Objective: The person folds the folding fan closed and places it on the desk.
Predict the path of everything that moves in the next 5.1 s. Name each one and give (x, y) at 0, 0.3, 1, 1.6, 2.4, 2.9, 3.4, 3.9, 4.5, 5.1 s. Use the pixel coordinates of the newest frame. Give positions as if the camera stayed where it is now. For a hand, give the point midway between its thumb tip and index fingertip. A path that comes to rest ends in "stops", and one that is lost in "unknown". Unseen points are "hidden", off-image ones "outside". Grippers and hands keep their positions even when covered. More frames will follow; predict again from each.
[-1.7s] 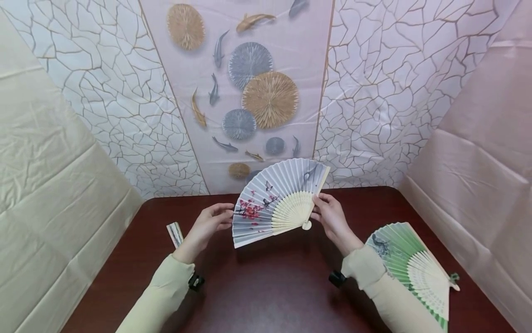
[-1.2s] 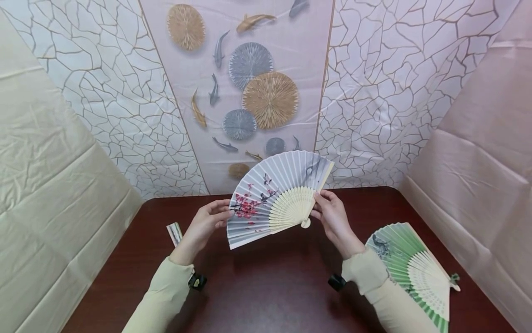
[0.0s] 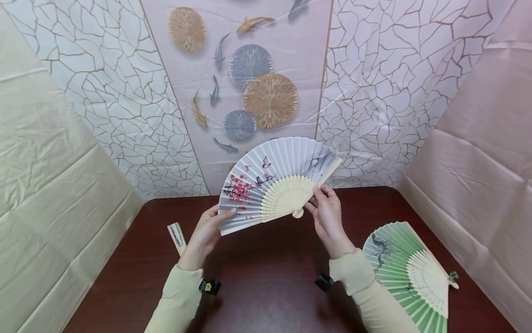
white folding fan with red blossoms: (278, 180) (279, 174) (284, 166) (280, 167) (273, 165) (272, 166) (272, 169) (270, 171) (268, 181) (267, 186)
left hand: (241, 206) (240, 201) (239, 193) (254, 199) (248, 192) (244, 190) (244, 190) (245, 192) (244, 197) (244, 202)
right hand: (321, 185) (322, 184) (328, 182) (323, 183) (311, 187) (308, 189) (307, 190) (305, 190) (301, 195) (298, 201)

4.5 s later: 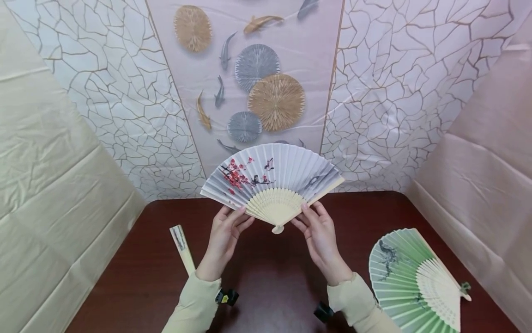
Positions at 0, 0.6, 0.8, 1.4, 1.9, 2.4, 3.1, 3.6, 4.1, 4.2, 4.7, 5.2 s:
white folding fan with red blossoms: (274, 185) (272, 190) (272, 191) (272, 193) (272, 194) (271, 194) (270, 196) (270, 197) (269, 198) stops
left hand: (249, 201) (249, 206) (249, 206) (248, 205) (249, 206) (249, 205) (253, 210) stops
right hand: (308, 200) (305, 206) (304, 207) (303, 209) (303, 209) (303, 209) (301, 209) (301, 209) (299, 210) stops

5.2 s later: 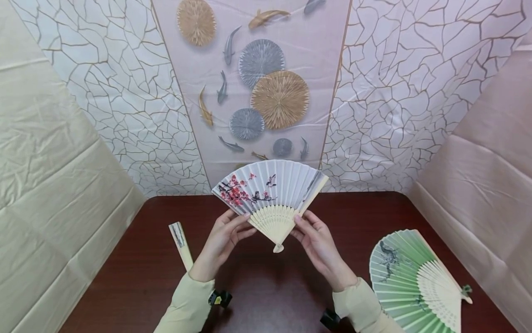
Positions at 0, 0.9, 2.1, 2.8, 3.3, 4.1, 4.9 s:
white folding fan with red blossoms: (271, 201) (271, 203) (271, 209) (270, 212) stops
left hand: (255, 209) (256, 212) (259, 214) (261, 216) (262, 217) (264, 218) (267, 220)
right hand: (299, 213) (300, 214) (295, 218) (292, 222) (291, 222) (288, 224) (286, 228)

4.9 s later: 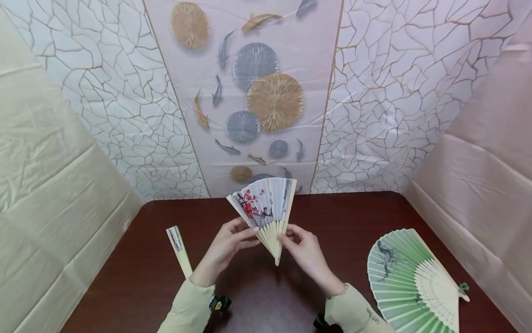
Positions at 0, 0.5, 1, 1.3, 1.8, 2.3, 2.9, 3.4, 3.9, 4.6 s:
white folding fan with red blossoms: (267, 216) (265, 217) (263, 219) (261, 220) (262, 223) (262, 227) (264, 230) (264, 235) stops
right hand: (283, 230) (282, 228) (281, 226) (279, 229) (278, 228) (275, 231) (273, 238) (271, 243) stops

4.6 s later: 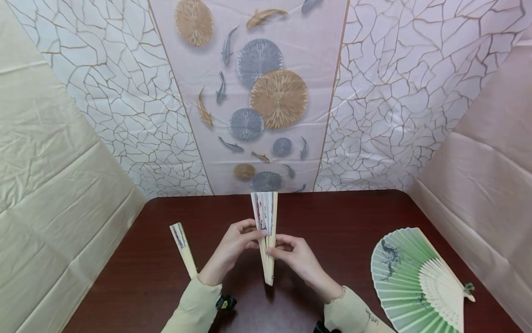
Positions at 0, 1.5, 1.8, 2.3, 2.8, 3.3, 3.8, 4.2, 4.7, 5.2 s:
white folding fan with red blossoms: (267, 236) (261, 234) (255, 228) (251, 230) (250, 230) (253, 226) (263, 224) (270, 229) (275, 233) (276, 235)
left hand: (272, 229) (267, 226) (259, 219) (247, 212) (246, 211) (248, 205) (260, 201) (269, 202) (274, 207) (275, 210)
right hand: (272, 243) (269, 248) (268, 253) (268, 257) (270, 256) (274, 250) (277, 250) (282, 250) (285, 252) (286, 252)

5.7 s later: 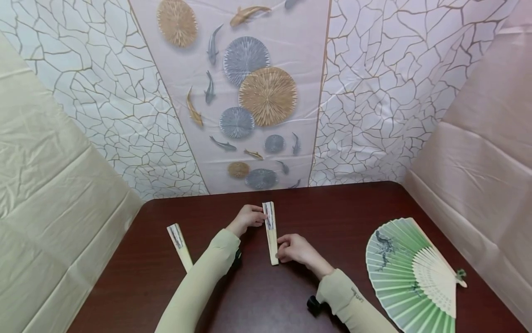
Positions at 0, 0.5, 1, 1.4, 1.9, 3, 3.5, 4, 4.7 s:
green folding fan: (415, 269) (415, 269) (415, 269) (415, 269) (415, 269) (415, 269) (406, 269) (402, 269) (374, 261)
left hand: (271, 212) (270, 215) (268, 207) (284, 204) (308, 204) (356, 261) (366, 271) (365, 273) (337, 257)
right hand: (281, 247) (282, 246) (284, 241) (317, 219) (365, 201) unknown

